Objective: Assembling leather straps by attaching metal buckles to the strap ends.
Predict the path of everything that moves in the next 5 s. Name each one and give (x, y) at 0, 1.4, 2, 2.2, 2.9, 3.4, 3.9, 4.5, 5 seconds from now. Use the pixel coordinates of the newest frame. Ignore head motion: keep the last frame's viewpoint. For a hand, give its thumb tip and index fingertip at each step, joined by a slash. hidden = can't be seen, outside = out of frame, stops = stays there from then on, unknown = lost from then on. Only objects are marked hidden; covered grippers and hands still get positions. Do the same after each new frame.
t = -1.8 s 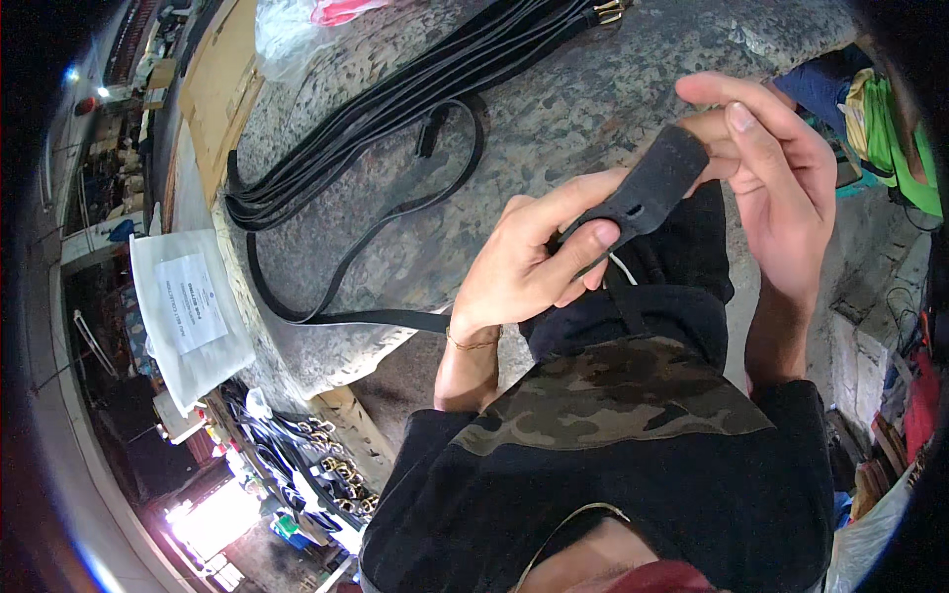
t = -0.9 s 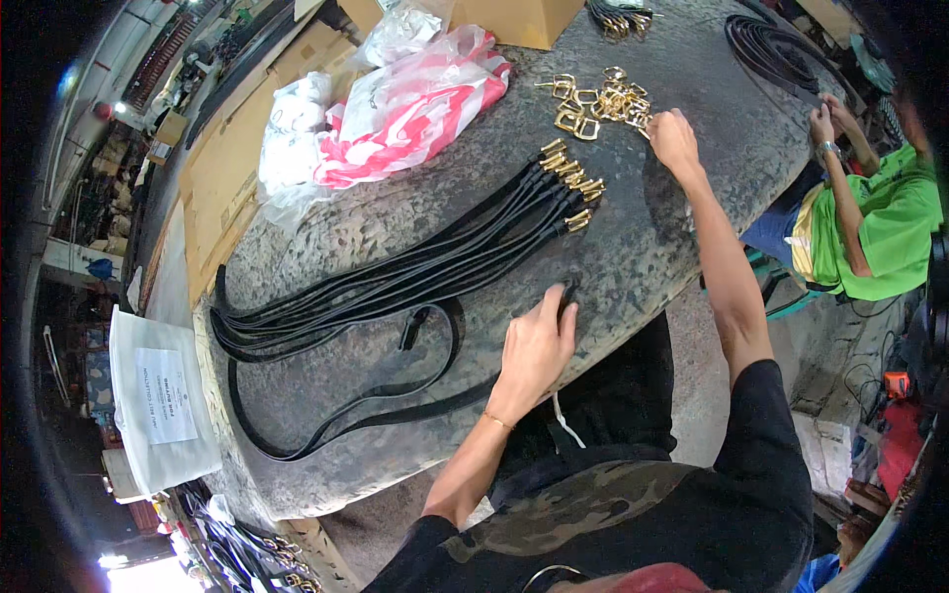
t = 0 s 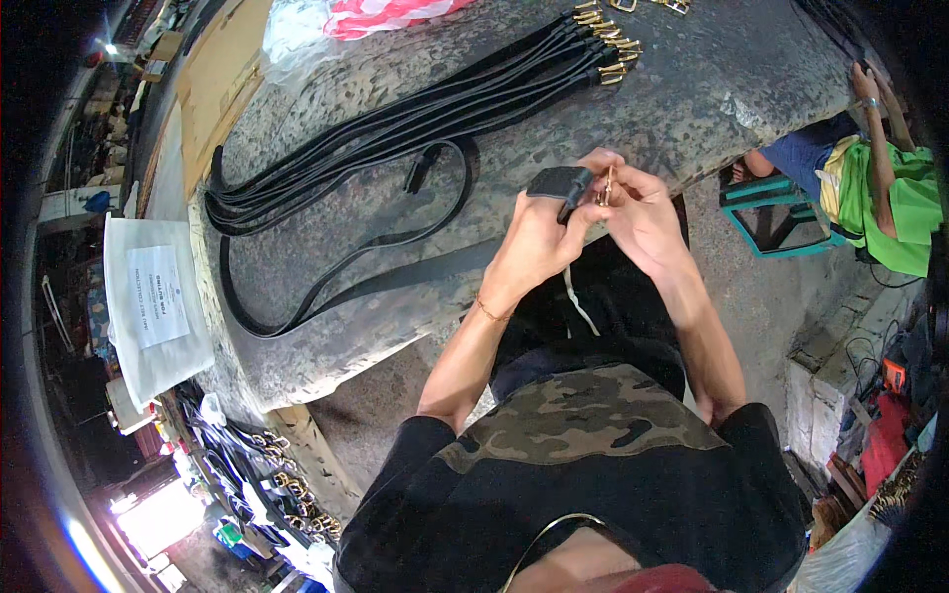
black leather strap: (403, 277) (418, 294) (415, 294) (416, 295) (390, 348) (401, 307) (393, 273) (400, 243) (390, 256)
gold metal buckle: (608, 187) (631, 194) (630, 191) (628, 181) (657, 190) (639, 247) (624, 278) (611, 250) (616, 255)
left hand: (593, 205)/(602, 170) (624, 215)/(620, 176) (618, 216)/(616, 172) (613, 209)/(611, 169) (524, 133)/(514, 131) (619, 221)/(655, 206) (595, 240)/(622, 247) (600, 239)/(605, 190) (587, 250)/(579, 249)
right hand: (600, 194)/(596, 189) (638, 181)/(631, 178) (630, 197)/(637, 189) (620, 197)/(627, 186) (665, 182)/(658, 166) (630, 226)/(630, 195) (642, 264)/(611, 224) (605, 255)/(599, 225) (613, 243)/(607, 228)

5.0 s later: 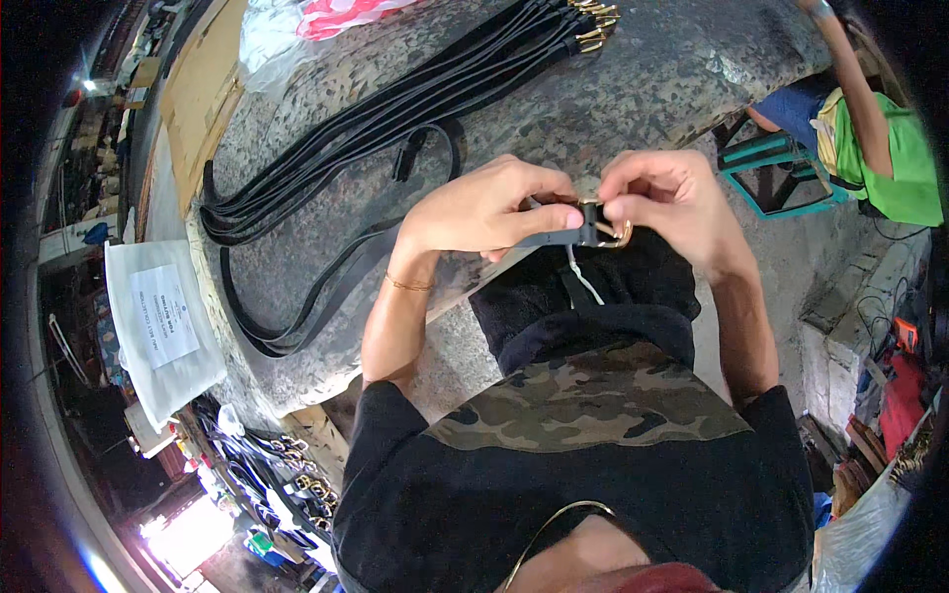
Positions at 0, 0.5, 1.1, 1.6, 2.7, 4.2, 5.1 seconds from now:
gold metal buckle: (609, 222) (597, 213) (616, 184) (605, 176) (608, 202) (646, 221) (639, 267)
left hand: (578, 219)/(572, 220) (572, 221)/(565, 222) (590, 226)/(591, 206) (594, 203)/(601, 181) (584, 221)/(558, 223) (418, 253)/(413, 221) (533, 263)/(521, 238)
right hand: (606, 210)/(598, 196) (598, 232)/(584, 198) (631, 170)/(621, 172) (625, 167)/(608, 160) (618, 188)/(608, 186) (620, 234)/(621, 221) (607, 255)/(627, 255)

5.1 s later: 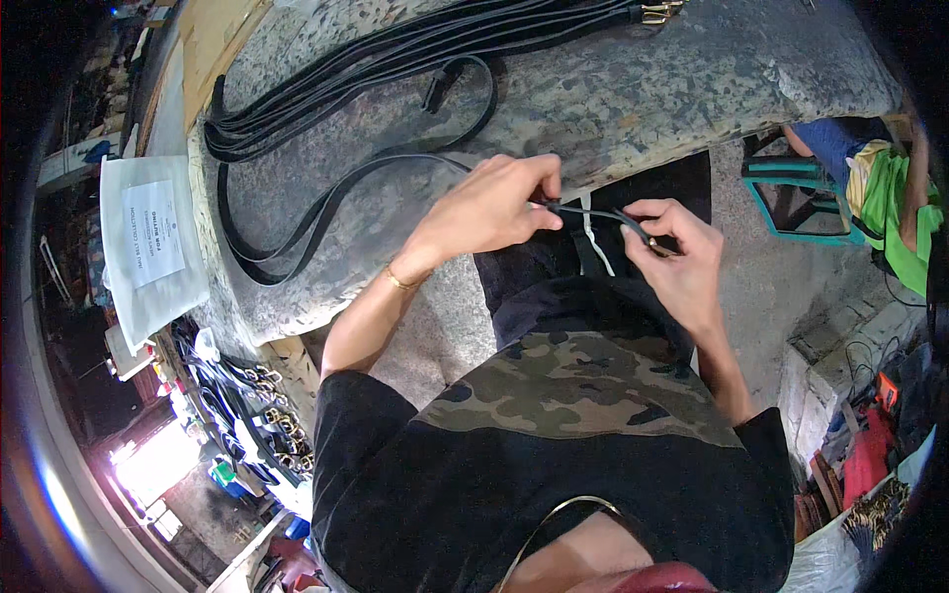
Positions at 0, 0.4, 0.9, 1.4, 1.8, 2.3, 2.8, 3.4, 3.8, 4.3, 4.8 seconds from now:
black leather strap: (389, 159) (385, 160) (388, 177) (392, 193) (387, 195) (443, 245) (358, 146) (408, 125) (417, 94) (398, 81) (398, 81)
gold metal buckle: (663, 248) (663, 234) (664, 215) (672, 210) (652, 198) (723, 118) (746, 44) (654, 13) (671, 15) (662, 17) (662, 17)
black leather strap: (356, 173) (356, 173) (356, 173) (356, 173) (356, 173) (356, 173) (356, 173) (356, 173) (356, 173) (343, 188) (298, 198)
left hand: (554, 220)/(545, 191) (592, 241)/(597, 201) (609, 243)/(615, 192) (625, 222)/(627, 206) (609, 219)/(619, 200) (480, 250)/(477, 213) (197, 256)/(195, 249) (222, 210)/(219, 198) (448, 166)/(437, 159) (485, 205)/(485, 184) (551, 105)/(579, 112)
right hand: (632, 228)/(653, 233) (630, 237)/(648, 233) (645, 222)/(641, 199) (644, 237)/(632, 198) (635, 248)/(621, 187) (697, 134)/(682, 106) (734, 50)/(721, 34) (648, 47)/(638, 31) (677, 37)/(679, 26) (552, 106)/(542, 105) (544, 109)/(540, 72)

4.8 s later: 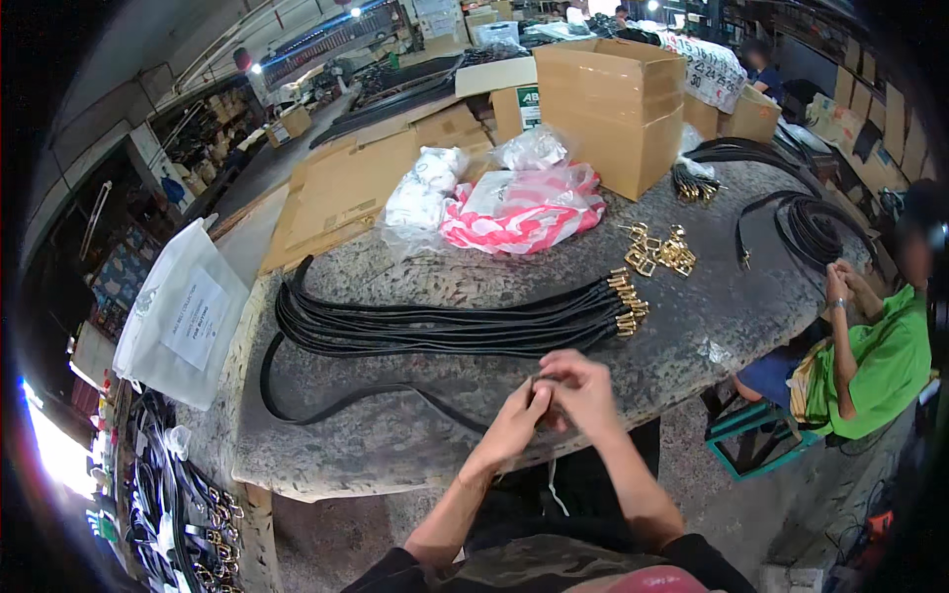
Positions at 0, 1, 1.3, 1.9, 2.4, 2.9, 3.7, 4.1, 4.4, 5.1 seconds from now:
black leather strap: (408, 387) (475, 377) (488, 376) (444, 413) (425, 478) (433, 476) (432, 486) (442, 465) (454, 439) (468, 436)
gold metal buckle: hidden hidden hidden hidden hidden hidden (647, 266) (648, 269) (666, 311) (633, 426)
left hand: (547, 383)/(562, 390) (564, 417)/(571, 449) (561, 424)/(573, 455) (575, 427)/(565, 391) (589, 425)/(586, 389) (586, 426)/(580, 386) (573, 406)/(565, 396) (581, 394)/(577, 376) (586, 398)/(597, 356) (618, 434)/(604, 371)
right hand: (542, 387)/(544, 364) (572, 381)/(568, 377) (580, 406)/(582, 374) (584, 411)/(597, 385) (621, 386)/(613, 379) (600, 424)/(608, 362) (660, 267)/(655, 261) (655, 267)/(652, 266) (675, 302)/(670, 299) (641, 406)/(626, 411)

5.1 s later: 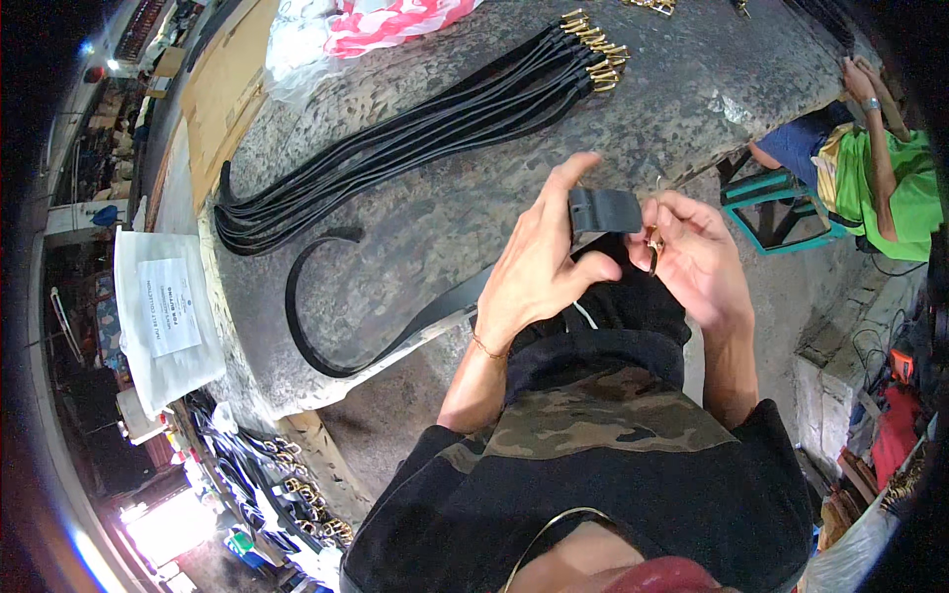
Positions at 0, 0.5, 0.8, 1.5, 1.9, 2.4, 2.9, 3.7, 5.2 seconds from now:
black leather strap: (415, 322) (423, 338) (432, 336) (439, 332) (442, 332) (446, 345) (457, 316) (456, 320) (444, 348)
gold metal buckle: (654, 242) (647, 237) (641, 244) (648, 247) (646, 249) (628, 245) (628, 257) (626, 281) (621, 250)
left hand: (633, 262)/(592, 160) (555, 220)/(580, 186) (583, 238)/(606, 219) (631, 243)/(614, 246) (584, 232)/(576, 194) (622, 246)/(596, 174) (644, 286)/(650, 200) (608, 267)/(623, 229) (635, 289)/(627, 227)
right hand: (661, 210)/(639, 219) (655, 224)/(634, 205) (650, 235)/(633, 213) (634, 241)/(626, 220) (633, 242)/(625, 221) (605, 241)/(597, 228) (613, 248)/(603, 225) (648, 249)/(614, 229) (630, 223)/(615, 205)

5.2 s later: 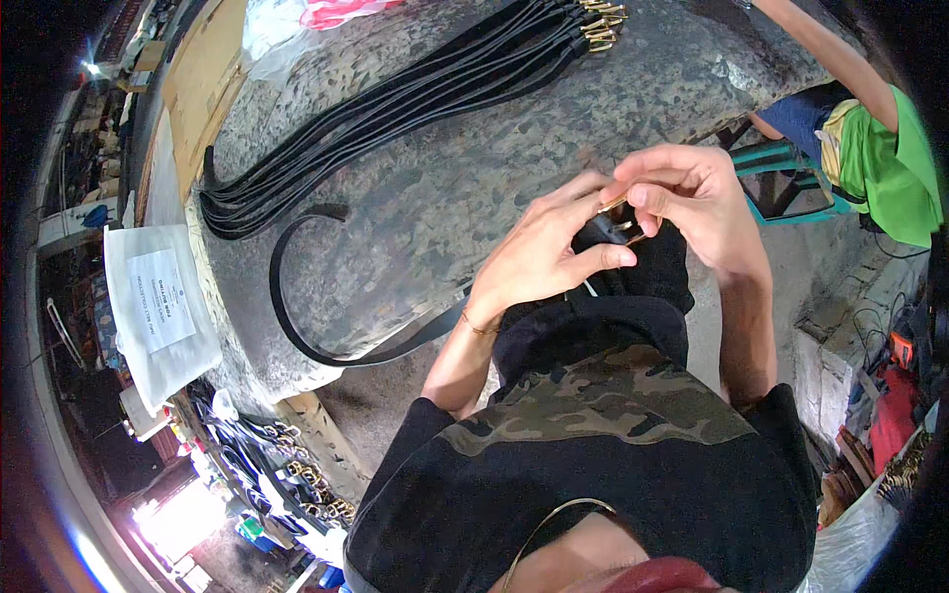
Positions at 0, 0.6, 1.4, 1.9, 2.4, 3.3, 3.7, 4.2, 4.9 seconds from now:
black leather strap: (433, 329) (411, 340) (403, 343) (401, 362) (400, 372) (427, 313) (428, 331) (432, 310) (431, 305)
gold metal buckle: (623, 219) (615, 215) (619, 200) (602, 183) (617, 189) (673, 211) (687, 202) (673, 205) (649, 182)
left hand: (638, 262)/(628, 195) (613, 248)/(612, 242) (599, 222)/(598, 237) (599, 219)/(592, 227) (597, 216)/(597, 231) (598, 250)/(600, 206) (619, 268)/(600, 212) (617, 257)/(600, 191) (604, 236)/(593, 180)
right hand: (633, 190)/(615, 170) (622, 208)/(610, 184) (635, 196)/(621, 168) (602, 156)/(587, 143) (611, 184)/(601, 164) (651, 220)/(667, 205) (674, 192)/(671, 168) (658, 192)/(636, 182) (671, 161)/(644, 168)

